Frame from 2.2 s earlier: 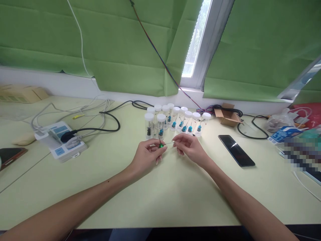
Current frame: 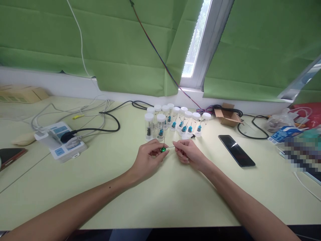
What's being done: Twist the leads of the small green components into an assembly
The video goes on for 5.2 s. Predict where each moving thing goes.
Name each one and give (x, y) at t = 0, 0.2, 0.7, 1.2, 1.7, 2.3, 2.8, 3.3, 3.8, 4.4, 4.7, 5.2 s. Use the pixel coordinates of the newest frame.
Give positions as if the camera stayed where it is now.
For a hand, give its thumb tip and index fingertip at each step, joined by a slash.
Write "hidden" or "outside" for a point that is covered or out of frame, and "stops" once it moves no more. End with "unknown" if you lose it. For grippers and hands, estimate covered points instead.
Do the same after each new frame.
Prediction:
right hand: (173, 143)/(178, 152) (172, 143)/(177, 148) (174, 143)/(174, 147) (175, 144)/(176, 149) (172, 144)/(178, 152) (173, 148)/(185, 151) (174, 142)/(173, 146) (173, 144)/(174, 147) (173, 144)/(177, 150) (173, 147)/(178, 151) (172, 145)/(177, 152) (174, 144)/(175, 147)

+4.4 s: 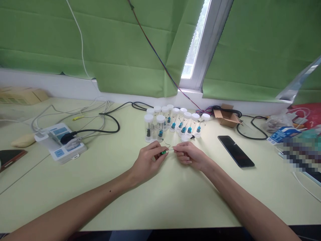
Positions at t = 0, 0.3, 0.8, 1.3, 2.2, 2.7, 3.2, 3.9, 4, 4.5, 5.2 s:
left hand: (167, 153)/(170, 151) (167, 153)/(169, 151) (168, 149)/(166, 150) (167, 150)/(167, 148) (166, 150)/(167, 148) (166, 152)/(167, 151) (166, 152)/(167, 153) (167, 152)/(166, 146) (167, 153)/(166, 149) (169, 152)/(166, 156) (165, 148)/(166, 153)
right hand: (172, 148)/(178, 152) (172, 146)/(177, 153) (173, 145)/(174, 148) (174, 146)/(175, 151) (173, 146)/(177, 153) (171, 148)/(179, 153) (171, 148)/(180, 153) (177, 143)/(180, 149) (176, 146)/(179, 150) (177, 140)/(183, 149) (190, 133)/(189, 135)

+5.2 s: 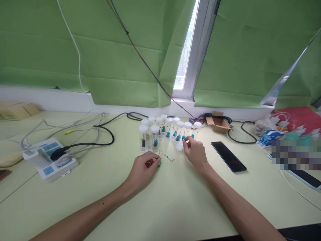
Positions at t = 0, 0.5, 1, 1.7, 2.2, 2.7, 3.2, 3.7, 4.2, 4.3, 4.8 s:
small green component with wire leads: (159, 165) (159, 165) (158, 163) (163, 164) (163, 159) (161, 157) (159, 155) (164, 159) stops
small black threaded part: (187, 145) (187, 145) (187, 145) hidden hidden hidden (167, 155) (167, 158) stops
left hand: (161, 159)/(161, 163) (160, 159)/(162, 163) (160, 163)/(162, 164) (163, 166)/(166, 165) (164, 157)/(166, 160) (163, 158)/(164, 156) (162, 157)/(159, 154) (165, 161)/(165, 158) (167, 164)/(164, 164) stops
right hand: (185, 141)/(184, 143) (188, 146)/(190, 142) (187, 148)/(188, 145) (186, 149)/(188, 149) (181, 148)/(185, 153) (170, 150)/(175, 152) (168, 153)/(172, 156) (167, 155)/(172, 158) (166, 159)/(170, 160) (166, 159)/(170, 160) (168, 155)/(169, 158)

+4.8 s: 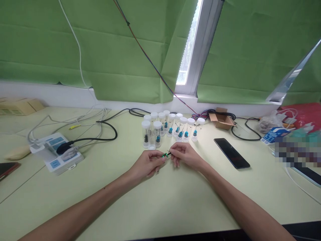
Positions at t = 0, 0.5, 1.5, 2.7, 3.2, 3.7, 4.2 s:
left hand: (168, 157)/(167, 161) (167, 157)/(167, 161) (169, 156)/(167, 161) (167, 155)/(166, 162) (167, 157)/(168, 157) (166, 155)/(166, 153) (168, 158)/(168, 156)
right hand: (171, 150)/(171, 154) (170, 153)/(170, 154) (170, 152)/(169, 153) (169, 153)/(169, 151) (170, 149)/(175, 159) (169, 153)/(169, 152) (170, 149)/(177, 161)

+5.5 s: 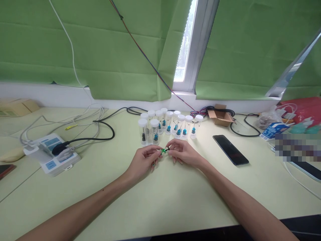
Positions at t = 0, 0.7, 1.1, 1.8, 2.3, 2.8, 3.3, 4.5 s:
right hand: (167, 151)/(167, 149) (167, 152)/(171, 160) (168, 157)/(167, 152) (167, 158)/(166, 152) (167, 156)/(167, 157) (167, 158)/(167, 153) (166, 153)/(169, 162) (166, 159)/(166, 153)

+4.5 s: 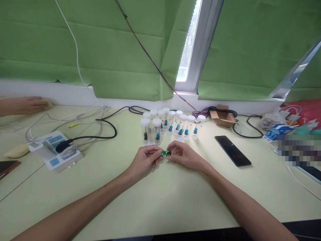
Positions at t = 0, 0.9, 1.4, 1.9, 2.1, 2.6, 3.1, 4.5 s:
right hand: (168, 158)/(168, 152) (168, 157)/(169, 152) (168, 154)/(172, 161) (168, 157)/(169, 155) (168, 154)/(171, 160) (168, 157)/(168, 155) (168, 154)/(168, 156) (168, 150)/(168, 154)

